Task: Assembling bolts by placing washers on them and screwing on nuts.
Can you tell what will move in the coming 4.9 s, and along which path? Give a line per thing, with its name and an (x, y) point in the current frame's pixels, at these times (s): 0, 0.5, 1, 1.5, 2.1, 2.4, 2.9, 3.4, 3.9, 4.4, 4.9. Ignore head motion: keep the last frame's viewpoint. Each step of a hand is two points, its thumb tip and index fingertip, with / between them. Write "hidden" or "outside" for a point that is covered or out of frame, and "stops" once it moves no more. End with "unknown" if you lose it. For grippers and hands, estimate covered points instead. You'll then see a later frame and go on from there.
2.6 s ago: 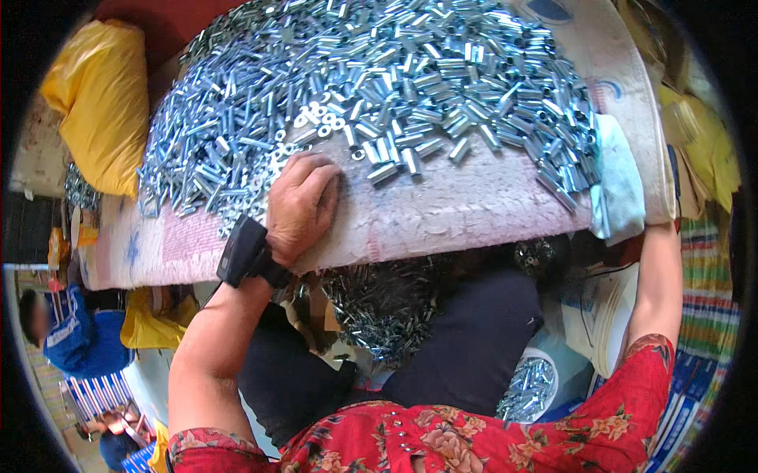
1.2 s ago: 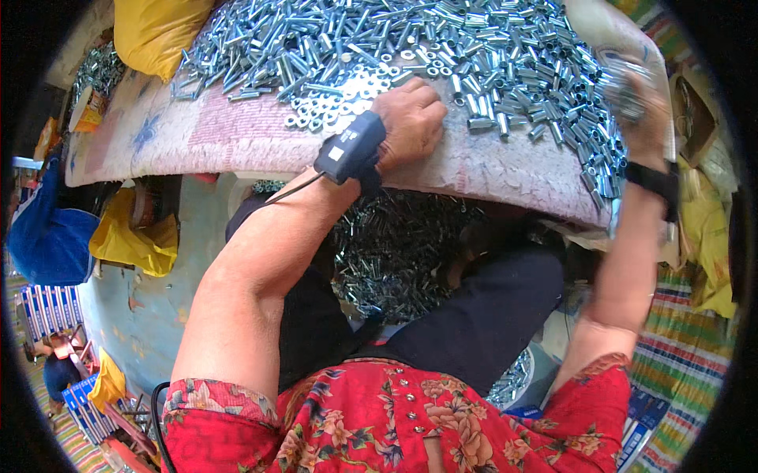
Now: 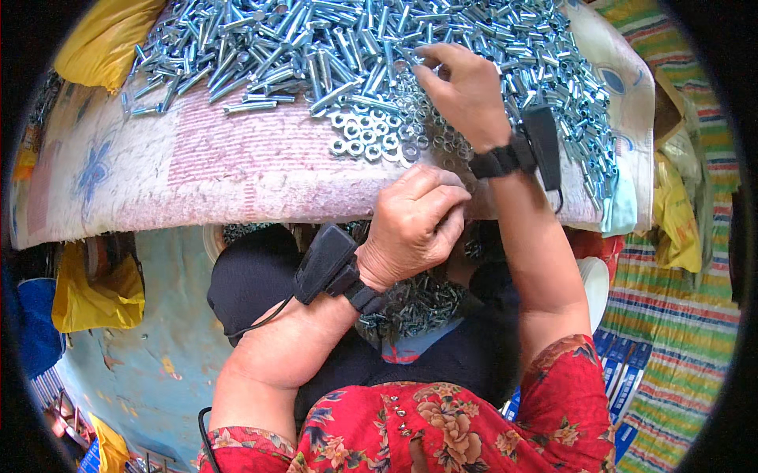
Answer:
silver bolt: hidden hidden (403, 104) (413, 122) (447, 260) (424, 251) (399, 197) (392, 192) (398, 194) (454, 220) (434, 210)
metal sleeve: hidden hidden hidden (451, 37) (468, 253) (437, 245) (395, 203) (389, 198) (396, 197) (451, 226) (430, 224)
flat washer: hidden hidden hidden hidden hidden hidden hidden (404, 145) (434, 132) (470, 198) (439, 204)
left hand: (456, 207)/(465, 199) (428, 168)/(436, 147) (404, 137)/(406, 116) (410, 151)/(421, 146) (449, 278)/(456, 253) (422, 268)/(430, 232) (380, 215)/(397, 209) (374, 210)/(391, 203) (383, 208)/(397, 206) (439, 226)/(455, 231) (429, 214)/(442, 215)
right hand: (418, 70)/(421, 56) (457, 55)/(461, 46) (401, 54)/(403, 52) (458, 55)/(452, 48) (478, 259)/(470, 247) (433, 250)/(437, 253) (421, 137)/(422, 126) (401, 146)/(416, 135) (438, 139)/(438, 132) (475, 211)/(476, 198) (457, 220)/(443, 211)

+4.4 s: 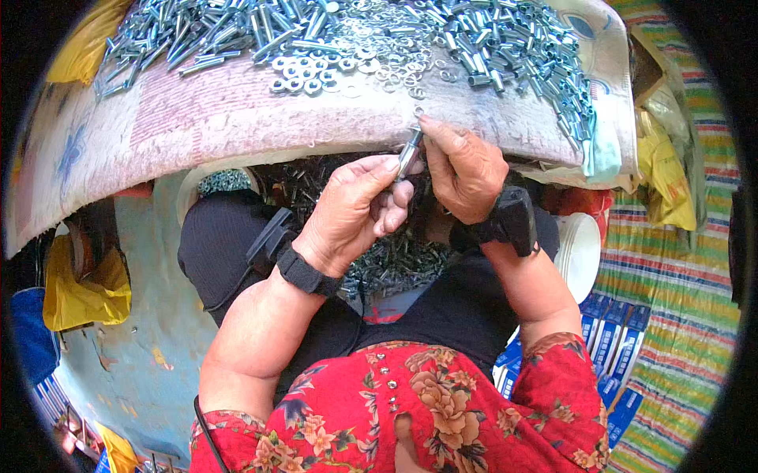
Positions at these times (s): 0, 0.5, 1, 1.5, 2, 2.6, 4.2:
silver bolt: (409, 153) (384, 141) (336, 130) (377, 139) (429, 157) (423, 136) hidden
metal sleeve: (406, 158) (381, 156) (334, 140) (374, 143) (395, 141) (420, 139) hidden
flat washer: (420, 124) (388, 134) (336, 126) (379, 137) (435, 155) (427, 127) hidden
hex nut: hidden hidden (337, 75) (390, 116) (443, 154) (435, 121) hidden
left hand: (391, 158)/(412, 165) (377, 145)/(395, 148) (324, 138)/(346, 133) (366, 144)/(385, 144) (424, 163)/(433, 162) (410, 140)/(422, 154) (405, 185)/(410, 178)
right hand: (431, 141)/(425, 121) (411, 151)/(389, 135) (335, 80)/(350, 69) (401, 129)/(389, 108) (445, 150)/(468, 150) (433, 270)/(434, 209) (517, 110)/(519, 103)

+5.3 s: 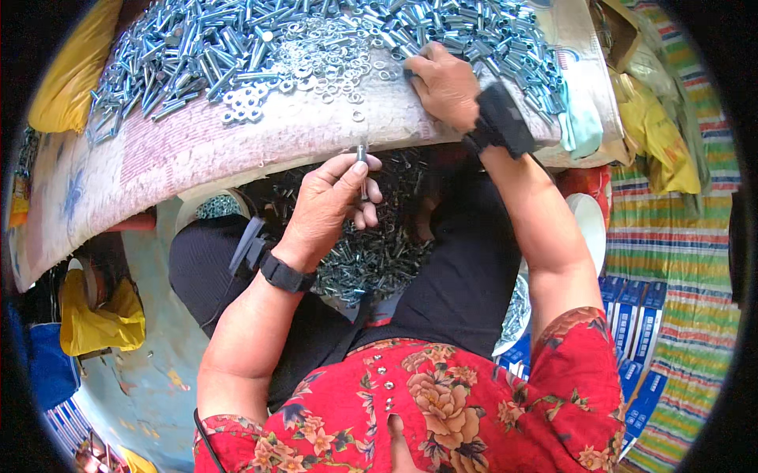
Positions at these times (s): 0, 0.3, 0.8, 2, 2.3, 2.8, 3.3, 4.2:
silver bolt: (361, 160) (358, 162) (349, 152) (226, 143) (253, 136) (259, 141) (251, 145) (313, 139)
metal sleeve: (410, 73) (408, 92) (359, 128) (231, 151) (258, 146) (263, 150) (254, 153) (314, 158)
left hand: (358, 164)/(374, 167) (358, 174)/(371, 164) (348, 172)/(355, 153) (237, 154)/(251, 147) (257, 151)/(272, 135) (261, 154)/(275, 137) (252, 158)/(266, 146) (310, 154)/(329, 147)
right hand: (413, 77)/(410, 63) (421, 81)/(412, 78) (373, 122)/(366, 116) (258, 119)/(248, 106) (319, 81)/(317, 65) (308, 90)/(294, 78) (259, 110)/(269, 98) (336, 79)/(318, 59)

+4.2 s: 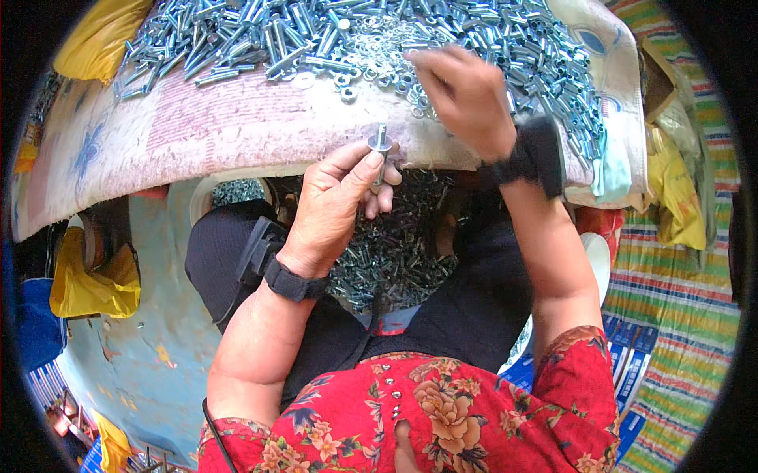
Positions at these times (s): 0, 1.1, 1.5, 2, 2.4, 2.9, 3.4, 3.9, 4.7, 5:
silver bolt: (380, 143) (421, 158) (425, 154) (420, 153) (410, 150) (357, 151) (356, 151) (388, 159) (378, 320) (374, 324)
metal sleeve: (378, 163) (416, 168) hidden hidden hidden hidden hidden hidden hidden hidden
flat washer: (380, 144) (420, 159) (424, 157) (419, 155) (410, 150) (356, 152) (357, 151) (391, 158) (379, 319) (376, 322)
small spring washer: (410, 56) (437, 121) (432, 138) (426, 138) (415, 143) (359, 148) (359, 146) hidden hidden hidden
hex nut: (348, 95) (348, 95) (348, 95) (348, 95) (348, 95) (348, 95) (360, 134) (389, 163) (378, 335) (379, 334)
left hand: (377, 158)/(393, 155) (417, 171)/(430, 171) (424, 168)/(433, 171) (418, 169)/(426, 158) (408, 167)/(418, 156) (355, 169)/(363, 156) (354, 167)/(365, 154) (387, 174)/(394, 156) (376, 331)/(387, 311) (372, 336)/(386, 320)
right hand: (411, 87)/(399, 62) (454, 135)/(449, 121) (440, 150)/(436, 135) (435, 154)/(432, 143) (425, 146)/(423, 131) (356, 110)/(375, 103) (377, 141)/(367, 125) (394, 154)/(415, 143) (393, 325)/(377, 333) (392, 323)/(370, 328)

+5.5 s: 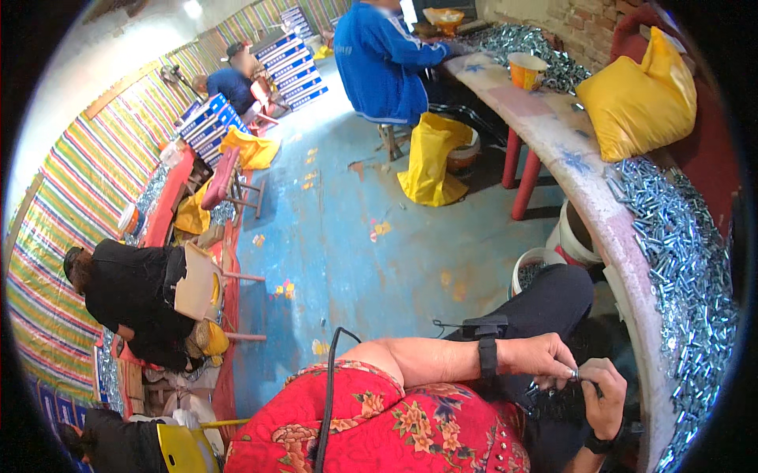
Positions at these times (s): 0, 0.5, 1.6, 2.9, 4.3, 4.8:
silver bolt: (572, 375) (585, 380) (585, 392) (592, 380) hidden hidden
flat washer: (574, 375) (586, 381) (586, 392) (595, 380) hidden hidden
hex nut: (579, 375) (592, 381) (594, 393) (604, 380) hidden hidden
left hand: (572, 374)/(575, 380) (581, 384)/(584, 382) (581, 390)/(582, 397) (588, 381)/(590, 385) unknown
right hand: (585, 381)/(587, 372) (591, 389)/(598, 391) (589, 397)/(596, 394) (599, 384)/(604, 378) unknown

